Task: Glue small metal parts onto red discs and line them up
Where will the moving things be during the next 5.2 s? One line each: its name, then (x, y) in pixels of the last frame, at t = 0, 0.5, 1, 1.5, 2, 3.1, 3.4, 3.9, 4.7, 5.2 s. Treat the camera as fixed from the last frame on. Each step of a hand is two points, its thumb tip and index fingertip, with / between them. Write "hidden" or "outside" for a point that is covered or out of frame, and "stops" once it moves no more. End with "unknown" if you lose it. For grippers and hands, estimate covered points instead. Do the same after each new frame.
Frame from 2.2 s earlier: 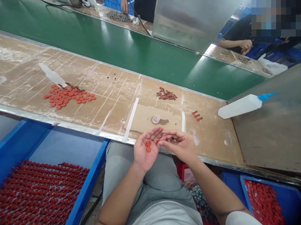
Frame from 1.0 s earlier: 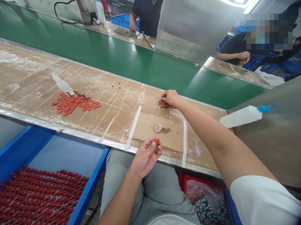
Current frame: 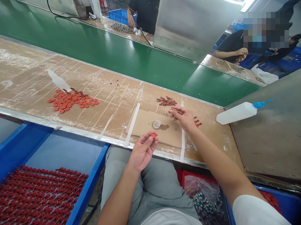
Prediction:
small red and metal part: (170, 112) (161, 119) (158, 121) (167, 119) (160, 130) (161, 131) (161, 131) (159, 135) (157, 136) (157, 137)
right hand: (170, 112)/(170, 109) (162, 121)/(162, 118) (160, 123)/(158, 121) (169, 118)/(167, 116) (160, 135)/(162, 128) (162, 131)/(160, 129) (163, 132)/(160, 130) (159, 140)/(162, 133) (157, 141)/(159, 134) (157, 142)/(158, 135)

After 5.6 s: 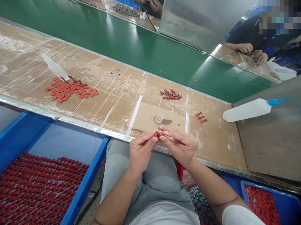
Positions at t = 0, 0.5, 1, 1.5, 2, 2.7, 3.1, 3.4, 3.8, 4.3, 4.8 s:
red disc: (157, 134) (159, 135) (164, 136) (167, 136) (168, 136) (167, 140) (167, 141) (170, 140) (201, 127) (207, 124) (206, 124)
small red and metal part: (162, 134) (165, 135) (169, 135) (173, 136) (174, 135) (172, 137) (173, 139) (175, 137) (206, 126) (210, 124) (209, 123)
left hand: (156, 139)/(155, 132) (158, 138)/(157, 135) (163, 138)/(163, 136) (167, 140)/(166, 136) (167, 141)/(166, 136) (166, 140)/(162, 139) (167, 141)/(163, 140) (167, 139)/(166, 138) (156, 132)/(165, 134) (156, 132)/(167, 134) (153, 131)/(168, 130)
right hand: (161, 140)/(165, 134) (163, 139)/(167, 135) (166, 138)/(170, 135) (170, 140)/(175, 136) (171, 139)/(176, 134) (169, 140)/(175, 130) (168, 141)/(173, 133) (173, 141)/(176, 135) (203, 130)/(207, 127) (208, 125)/(211, 123) (173, 152)/(175, 147)

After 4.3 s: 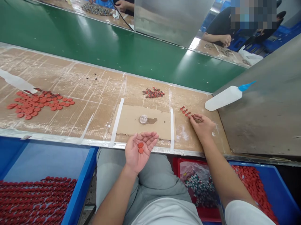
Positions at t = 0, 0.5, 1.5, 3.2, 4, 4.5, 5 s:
red disc: (141, 145) (140, 146) (146, 136) (131, 129) stops
small red and metal part: hidden hidden hidden (140, 91) (147, 113) (144, 115) (143, 115)
left hand: (138, 134)/(149, 134) (135, 133)/(150, 129) (144, 139)/(146, 132) (130, 132)/(129, 127) stops
right hand: (191, 117)/(194, 115) (159, 150)/(159, 145) (147, 139)/(150, 133) (141, 94)/(140, 92) (149, 115)/(149, 110) (145, 118)/(143, 115) (144, 119)/(142, 116)

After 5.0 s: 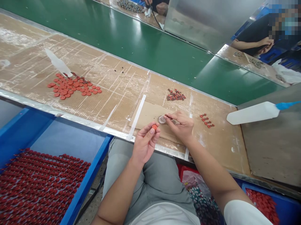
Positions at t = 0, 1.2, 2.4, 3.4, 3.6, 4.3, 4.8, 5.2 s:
red disc: (155, 127) (163, 135) (157, 134) (162, 135) (161, 134) (165, 134) (166, 134) (168, 134)
small red and metal part: (166, 116) (182, 126) (163, 134) (167, 135) (167, 134) (170, 133) (172, 132) (174, 132)
left hand: (154, 130)/(153, 124) (160, 135)/(159, 129) (156, 135)/(156, 129) (159, 137)/(157, 131) (158, 135)/(156, 132) (162, 138)/(160, 133) (163, 138)/(161, 134) (164, 138)/(162, 134)
right hand: (166, 119)/(165, 116) (177, 128)/(177, 123) (163, 138)/(166, 132) (164, 138)/(166, 133) (163, 137)/(166, 133) (164, 134)/(169, 132) (166, 136)/(171, 132) (166, 135)/(172, 130)

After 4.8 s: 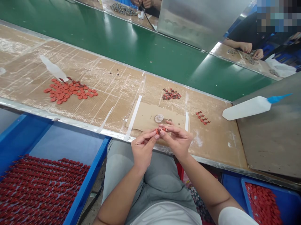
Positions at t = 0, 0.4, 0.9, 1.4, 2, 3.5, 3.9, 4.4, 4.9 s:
red disc: (158, 131) (158, 131) (159, 133) (162, 136) (196, 130) (208, 127) stops
small red and metal part: (163, 129) (164, 129) (165, 130) (168, 133) (201, 130) (211, 125) stops
red disc: hidden hidden hidden hidden hidden (150, 143) (163, 140) (156, 132) (151, 127)
left hand: (158, 136)/(156, 132) (159, 137)/(157, 133) (157, 134)/(156, 131) (161, 138)/(158, 135) (154, 132)/(158, 131) (146, 130)/(159, 130) (160, 136)/(166, 133) (154, 132)/(155, 129) (150, 129)/(150, 125)
right hand: (161, 134)/(166, 130) (161, 133)/(166, 128) (163, 133)/(168, 126) (163, 136)/(168, 129) (198, 132)/(203, 127) (155, 153)/(152, 147) (166, 141)/(169, 136) (172, 132)/(173, 129) (165, 95)/(165, 94)

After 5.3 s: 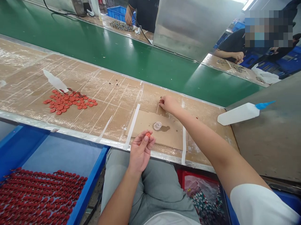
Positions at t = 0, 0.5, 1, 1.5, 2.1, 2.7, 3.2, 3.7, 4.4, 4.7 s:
red disc: (148, 134) (147, 135) (148, 135) (148, 135) (148, 135) (152, 139) stops
small red and metal part: (161, 101) (166, 112) (161, 123) (158, 124) (165, 120) (167, 129) (166, 131) (166, 134) (158, 139) (157, 139)
left hand: (147, 137)/(147, 132) (146, 137)/(146, 132) (147, 137)/(147, 133) (147, 138)/(147, 133) (147, 138)/(147, 133) (150, 141)/(151, 136) (152, 144)/(151, 138) (150, 143)/(150, 138) stops
right hand: (161, 104)/(159, 104) (165, 111)/(165, 109) (162, 126)/(161, 121) (160, 127)/(159, 123) (166, 121)/(167, 116) (169, 129)/(167, 128) (168, 134)/(165, 132) (165, 138)/(167, 133) (158, 145)/(161, 138) (157, 144)/(159, 137)

